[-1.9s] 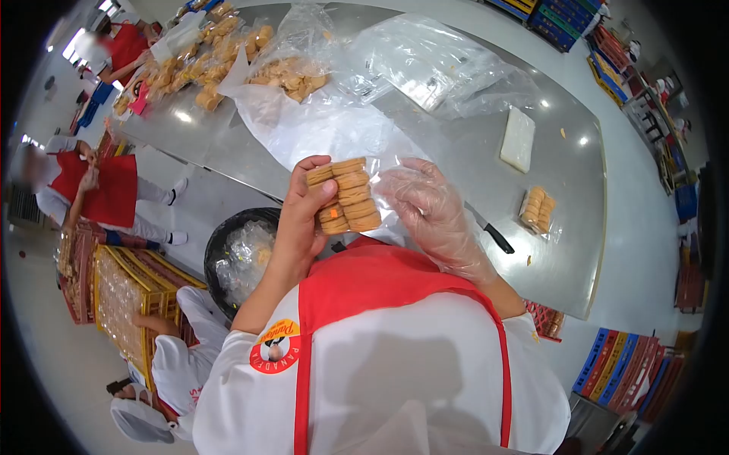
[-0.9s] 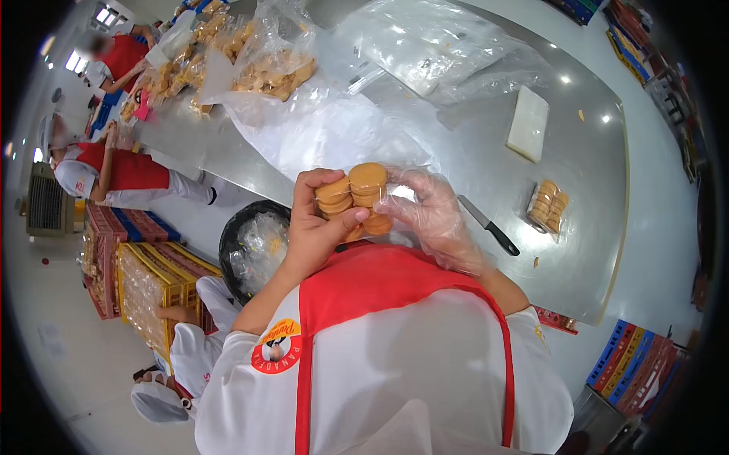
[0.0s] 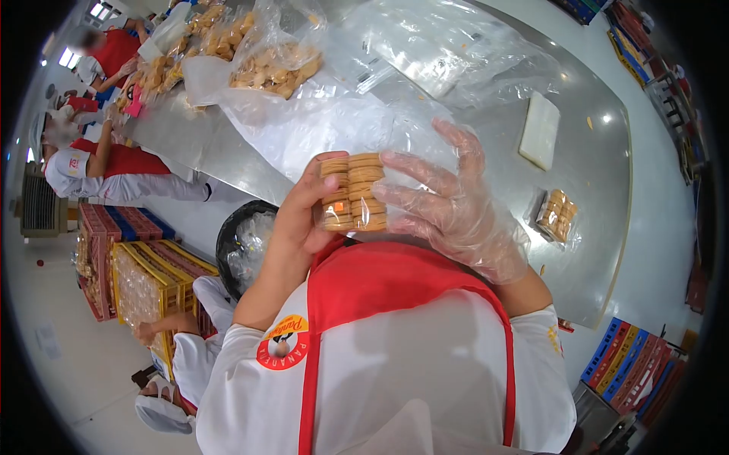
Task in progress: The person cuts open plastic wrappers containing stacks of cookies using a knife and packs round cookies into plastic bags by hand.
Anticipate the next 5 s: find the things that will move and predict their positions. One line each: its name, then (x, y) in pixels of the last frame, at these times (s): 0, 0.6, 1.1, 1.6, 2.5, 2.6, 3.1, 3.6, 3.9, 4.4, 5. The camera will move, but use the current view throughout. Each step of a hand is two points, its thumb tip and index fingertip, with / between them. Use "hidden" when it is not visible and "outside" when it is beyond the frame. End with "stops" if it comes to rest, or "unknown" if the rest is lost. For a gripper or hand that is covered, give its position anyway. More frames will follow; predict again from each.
clear plastic cookie wrapper: (358, 193) (360, 187) (355, 202) (340, 201) (338, 203) (340, 204) (346, 207) (308, 209) (260, 213) (246, 246) (243, 248)
short stack of round cookies: hidden hidden hidden hidden hidden hidden (372, 182) (388, 167) (378, 163) (342, 174) (345, 148)
left hand: (335, 180)/(340, 152) (351, 209)/(344, 148) (336, 182)/(333, 158) (337, 194)/(321, 162) (343, 201)/(316, 165) (345, 202)/(317, 166) (340, 204)/(318, 161) (281, 205)/(278, 167) (229, 214)/(234, 177) (218, 247)/(221, 207) (217, 252)/(219, 207)
right hand: (400, 228)/(388, 192) (399, 205)/(395, 167) (382, 204)/(380, 165) (370, 201)/(370, 162) (358, 206)/(363, 165) (362, 206)/(366, 165) (370, 211)/(372, 168) (393, 186)/(393, 149) (389, 160)/(374, 153) (363, 161)/(333, 168) (354, 161)/(343, 144)

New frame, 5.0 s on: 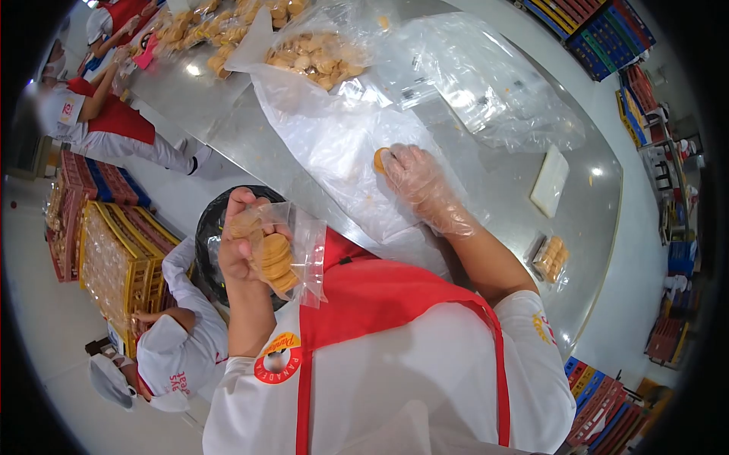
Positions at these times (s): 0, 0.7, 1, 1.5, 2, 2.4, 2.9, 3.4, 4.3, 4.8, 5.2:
clear plastic cookie wrapper: (277, 250) (287, 244) (288, 241) (302, 245) (304, 244) (313, 232) (362, 260) (396, 231) (369, 222) (380, 218) (273, 193)
tall stack of round cookies: hidden hidden hidden hidden hidden hidden hidden hidden (382, 226) (395, 220) (424, 181)
left hand: (246, 250)/(251, 196) (254, 241)/(260, 190) (258, 238)/(265, 187) (274, 234)/(277, 186) (274, 231)/(281, 182) (291, 227)/(281, 177) (349, 251)/(339, 200) (370, 261)/(375, 179) (370, 246)/(359, 176) (374, 240)/(363, 177) (276, 213)/(255, 165)
right hand: (390, 175)/(386, 156) (394, 168)/(402, 151) (412, 166)/(414, 152) (385, 178)/(389, 170) (382, 186)/(387, 174) (384, 234)/(369, 227) (384, 263)/(371, 251) (425, 219)/(406, 219) (404, 247)/(377, 209) (406, 235)/(395, 199) (427, 194)/(433, 157)

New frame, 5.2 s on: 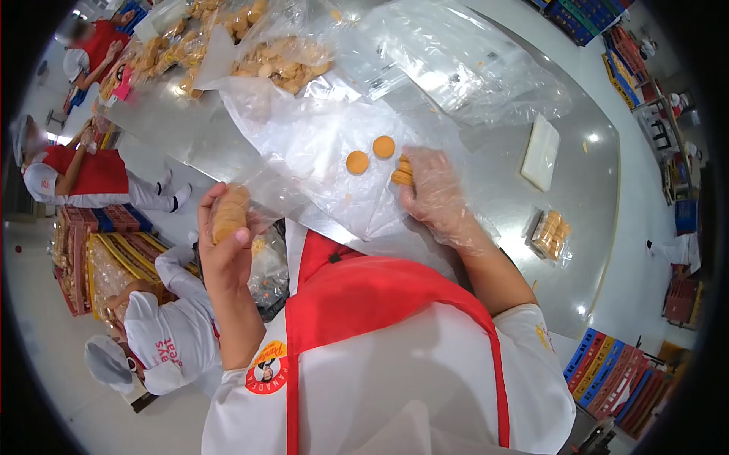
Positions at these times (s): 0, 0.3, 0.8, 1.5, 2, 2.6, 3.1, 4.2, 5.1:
clear plastic cookie wrapper: (241, 209) (240, 216) (242, 224) (305, 219) (330, 232) (352, 227) (354, 231) (384, 226) (386, 221)
left hand: (244, 230)/(223, 184) (236, 237)/(220, 197) (238, 243)/(226, 198) (314, 281)/(248, 191) (291, 255)/(256, 182) (306, 237)/(294, 222) (339, 253)/(330, 195) unknown
right hand: (408, 184)/(408, 145) (404, 188)/(408, 150) (412, 159)/(400, 153) (379, 213)/(360, 196) (392, 251)/(374, 237) (381, 223)/(365, 199) (367, 249)/(355, 225) (381, 246)/(389, 219) (381, 242)/(388, 209)

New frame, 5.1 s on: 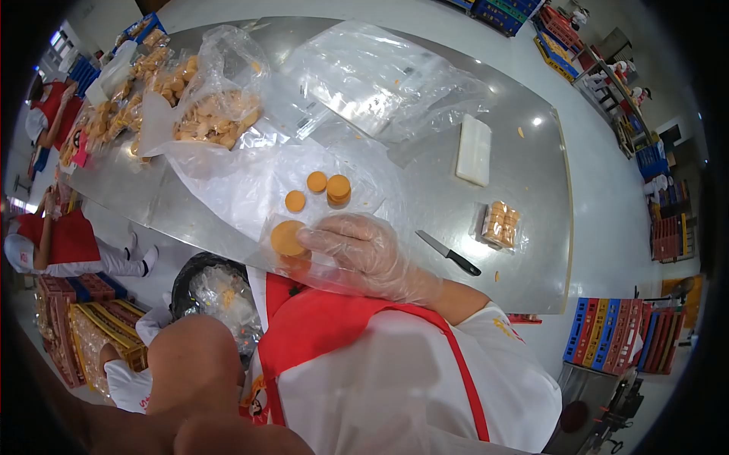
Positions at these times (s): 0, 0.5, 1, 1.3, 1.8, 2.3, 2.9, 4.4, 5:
clear plastic cookie wrapper: (310, 248) (311, 250) (288, 266) (288, 259) (298, 255) (306, 259) (306, 265) (186, 281) (252, 263)
short stack of round cookies: hidden hidden hidden hidden hidden hidden (300, 246) (310, 220) (310, 220)
tall stack of round cookies: hidden hidden hidden hidden hidden hidden (278, 286) (180, 297) (238, 274)
right hand: (313, 268)/(305, 238) (324, 262)/(306, 240) (331, 256)/(300, 252) (313, 267)/(290, 246) (297, 267)/(286, 226) (299, 268)/(293, 227) (308, 272)/(299, 233) (334, 234)/(328, 228) (305, 256)/(283, 248)

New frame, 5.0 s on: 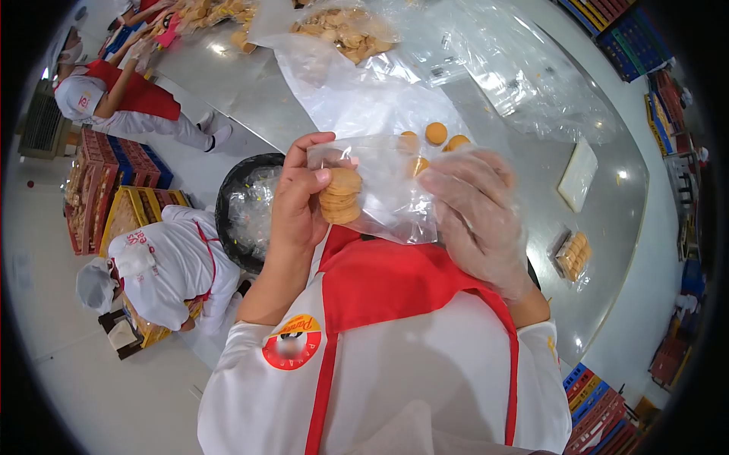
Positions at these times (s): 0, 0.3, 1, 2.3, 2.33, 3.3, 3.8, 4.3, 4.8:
clear plastic cookie wrapper: (370, 188) (380, 193) (395, 276) (227, 285) (224, 285) (221, 223) hidden hidden hidden
tall stack of round cookies: (339, 195) (349, 201) (369, 275) (208, 280) (206, 280) (229, 268) (203, 276) (188, 282) (187, 294)
left hand: (326, 176)/(330, 135) (333, 183)/(337, 140) (353, 273)/(354, 203) (217, 298)/(196, 248) (216, 298)/(197, 249) (216, 237)/(202, 218) (204, 267)/(194, 233) (204, 300)/(175, 265) (202, 305)/(171, 284)
right hand: (439, 204)/(425, 186) (444, 212)/(434, 199) (433, 285)/(424, 286) (220, 303)/(212, 259) (217, 303)/(209, 260) (221, 274)/(235, 248) (200, 271)/(202, 262) (184, 280)/(190, 271) (184, 295)/(188, 272)

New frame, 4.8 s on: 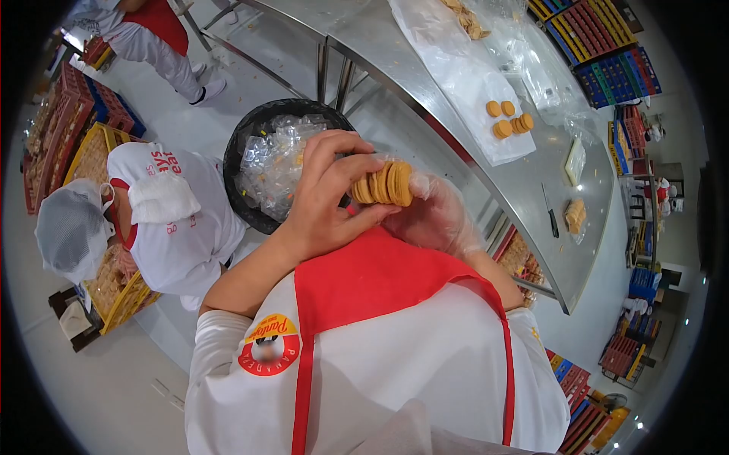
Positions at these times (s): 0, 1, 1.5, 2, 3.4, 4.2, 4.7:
tall stack of round cookies: (383, 184) (384, 187) (425, 176) (534, 170) (543, 158) (541, 159) (537, 153)
left hand: (386, 207)/(380, 161) (393, 217)/(392, 165) (413, 203)/(416, 149) (317, 263)/(310, 259) (356, 225)/(351, 232) (453, 62)/(448, 80) (453, 67)/(447, 82)
right hand: (415, 174)/(368, 160) (408, 184)/(385, 164) (433, 182)/(421, 161) (532, 171)/(539, 157) (543, 164)/(548, 153) (539, 160)/(548, 155) (531, 156)/(546, 151)

